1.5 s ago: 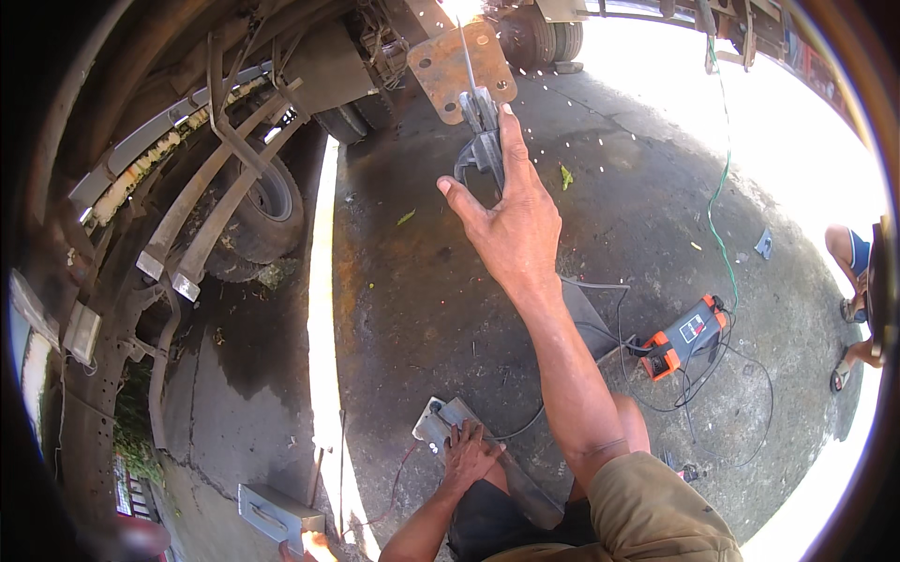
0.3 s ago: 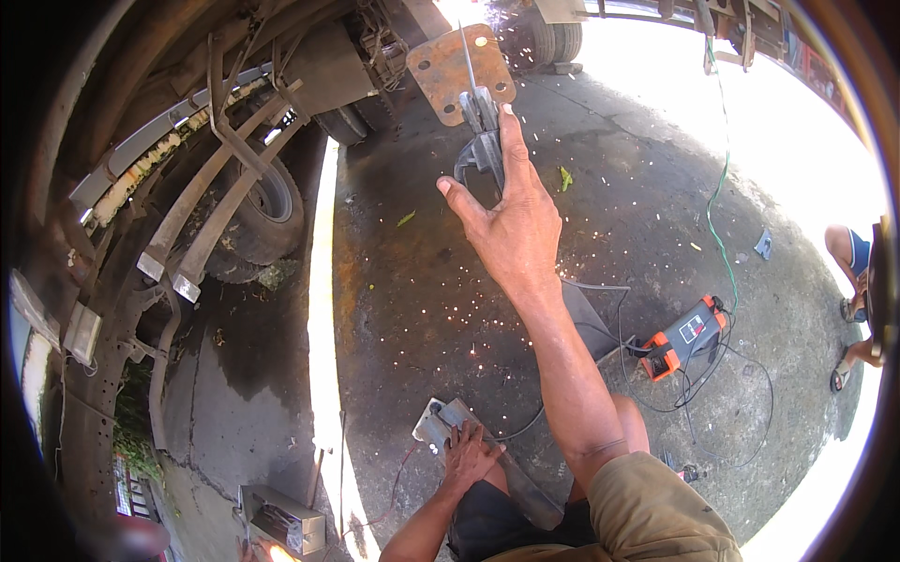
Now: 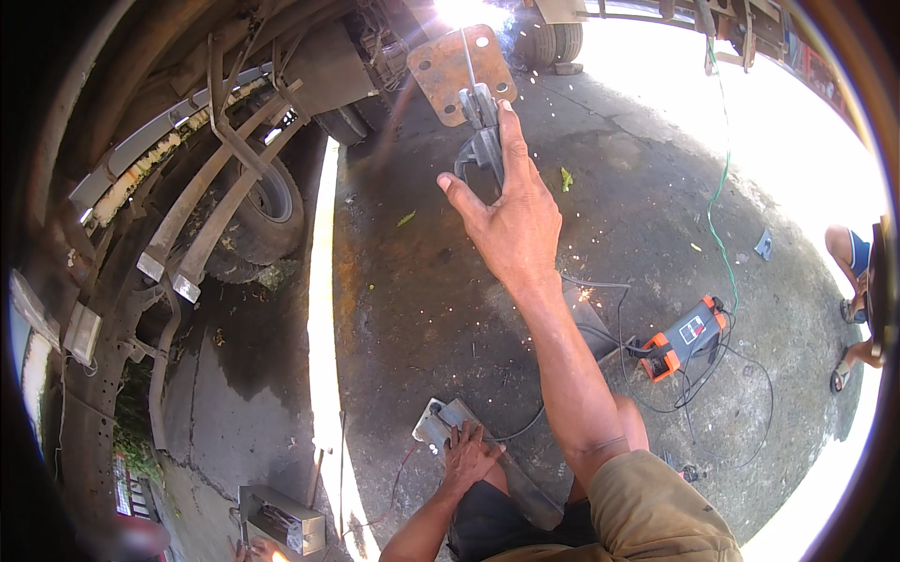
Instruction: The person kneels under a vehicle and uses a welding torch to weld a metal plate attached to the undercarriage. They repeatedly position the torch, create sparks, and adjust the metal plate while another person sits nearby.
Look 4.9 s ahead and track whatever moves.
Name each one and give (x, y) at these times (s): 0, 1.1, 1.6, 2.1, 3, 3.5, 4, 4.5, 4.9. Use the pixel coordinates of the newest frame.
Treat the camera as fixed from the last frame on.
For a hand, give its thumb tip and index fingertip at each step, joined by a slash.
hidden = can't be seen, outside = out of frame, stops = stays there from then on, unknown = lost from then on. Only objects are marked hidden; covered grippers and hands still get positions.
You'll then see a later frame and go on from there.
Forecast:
gray welding electrode holder: (485, 133) (489, 129) (489, 127) (482, 128) (484, 124) (482, 124) (483, 121) (487, 118) (492, 116)

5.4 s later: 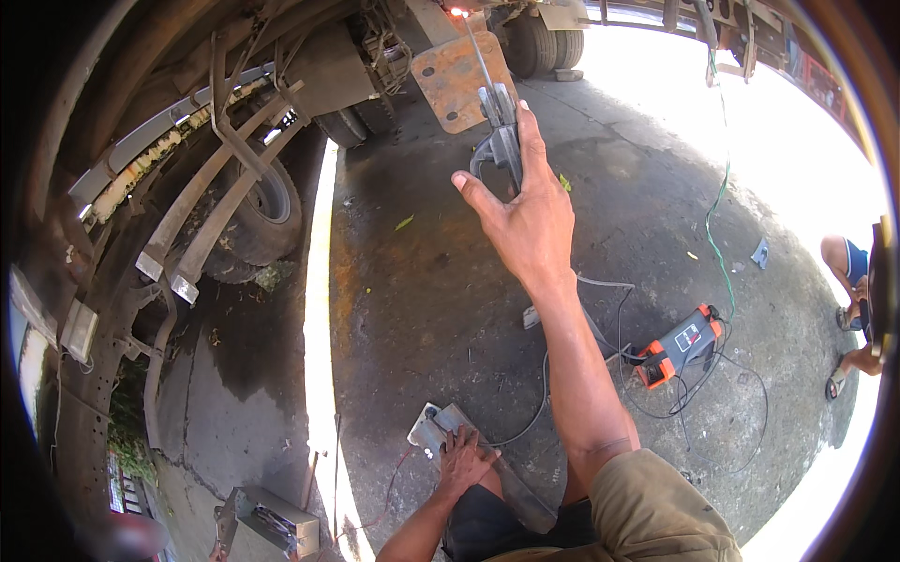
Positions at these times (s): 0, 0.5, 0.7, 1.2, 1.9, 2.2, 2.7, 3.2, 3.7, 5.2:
gray welding electrode holder: (503, 133) (493, 126) (495, 126) (519, 123) (485, 127) (481, 125) (480, 124) (478, 123) (479, 122) (486, 116)
right hand: (462, 180)/(527, 109) (456, 173)/(515, 98) (457, 172)/(517, 98) (466, 156)/(530, 96) (459, 175)/(505, 96) (455, 172)/(503, 93) (455, 171)/(501, 92) (453, 171)/(499, 92) (454, 171)/(500, 92) (455, 163)/(506, 85)

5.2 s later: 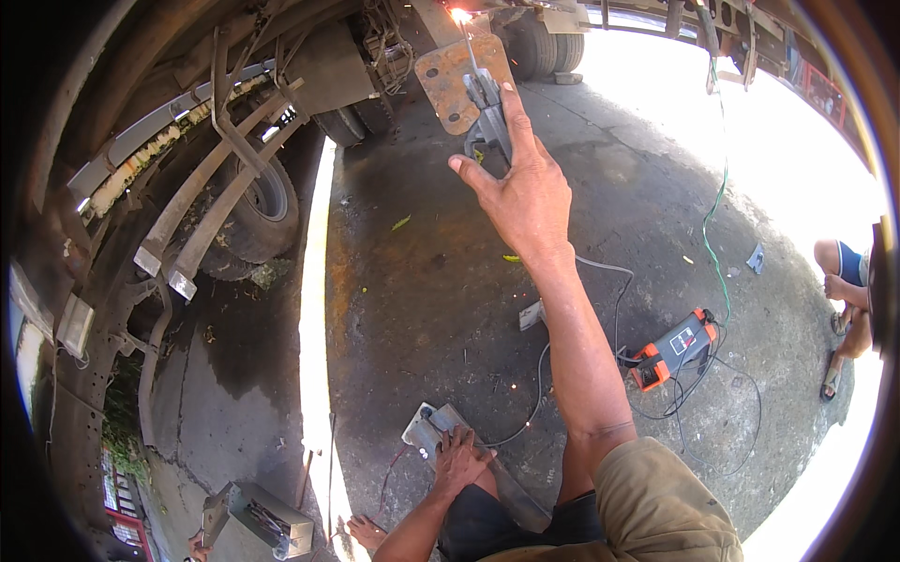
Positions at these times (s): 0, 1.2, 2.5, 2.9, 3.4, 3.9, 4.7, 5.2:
gray welding electrode holder: (489, 118) (491, 129) (487, 117) (485, 120) (485, 116) (488, 113) (508, 125) (501, 113)
right hand: (457, 163)/(510, 88) (462, 178)/(512, 98) (467, 166)/(503, 89) (469, 164)/(498, 87) (469, 163)/(497, 85) (469, 161)/(501, 84) (477, 172)/(527, 92) (472, 159)/(516, 82)

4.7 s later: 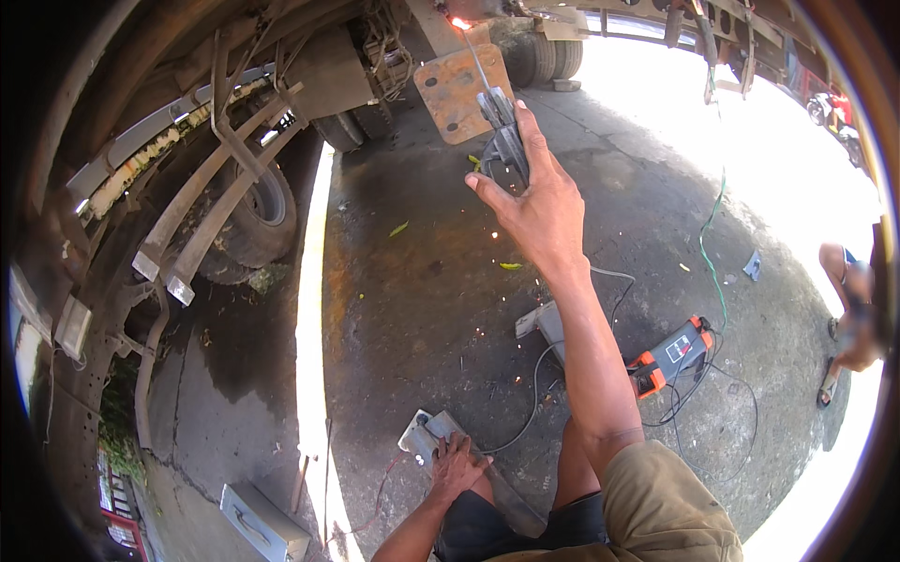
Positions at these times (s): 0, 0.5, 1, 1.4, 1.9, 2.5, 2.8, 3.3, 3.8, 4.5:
gray welding electrode holder: (506, 135) (500, 123) (495, 114) stops
right hand: (475, 181)/(526, 103) (470, 169)/(515, 92) (467, 161)/(509, 86) (466, 160)/(506, 84) (467, 162)/(501, 85) stops

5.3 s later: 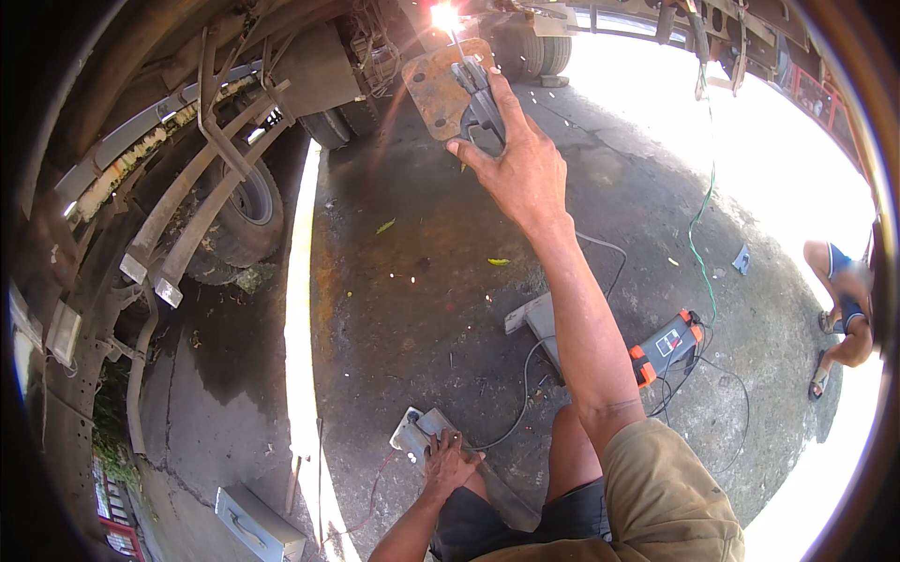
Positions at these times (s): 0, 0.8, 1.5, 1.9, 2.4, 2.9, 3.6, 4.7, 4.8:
gray welding electrode holder: (481, 103) (481, 102) (480, 101) (480, 100) (481, 98) (482, 97) (517, 172) (526, 352) (526, 355)
right hand: (455, 149)/(495, 73) (453, 147)/(494, 72) (456, 148)/(494, 74) (456, 148)/(494, 72) (456, 145)/(495, 71) (458, 143)/(496, 68) (481, 210)/(537, 132) (540, 378)/(543, 333) (540, 379)/(542, 340)

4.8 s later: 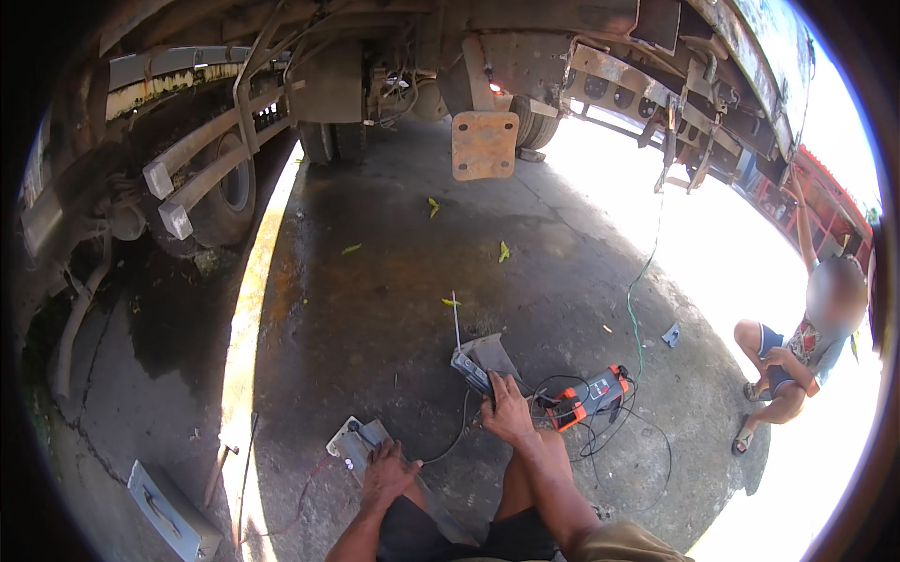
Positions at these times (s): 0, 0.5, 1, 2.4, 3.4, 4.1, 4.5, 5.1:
gray welding electrode holder: (477, 377) (461, 380) (457, 382) (447, 402) (512, 142) (494, 124) (472, 116) (471, 112)
left hand: (419, 464)/(396, 441) (439, 479)/(417, 448) outside (416, 483)/(407, 472) (421, 475)/(408, 461) (416, 472)/(404, 462) stops
right hand: (486, 399)/(492, 366) (469, 397)/(476, 373) (464, 401)/(471, 377) (454, 416)/(460, 396) (512, 192)/(530, 160) (492, 164)/(513, 139) (467, 156)/(495, 130) (465, 149)/(494, 122)

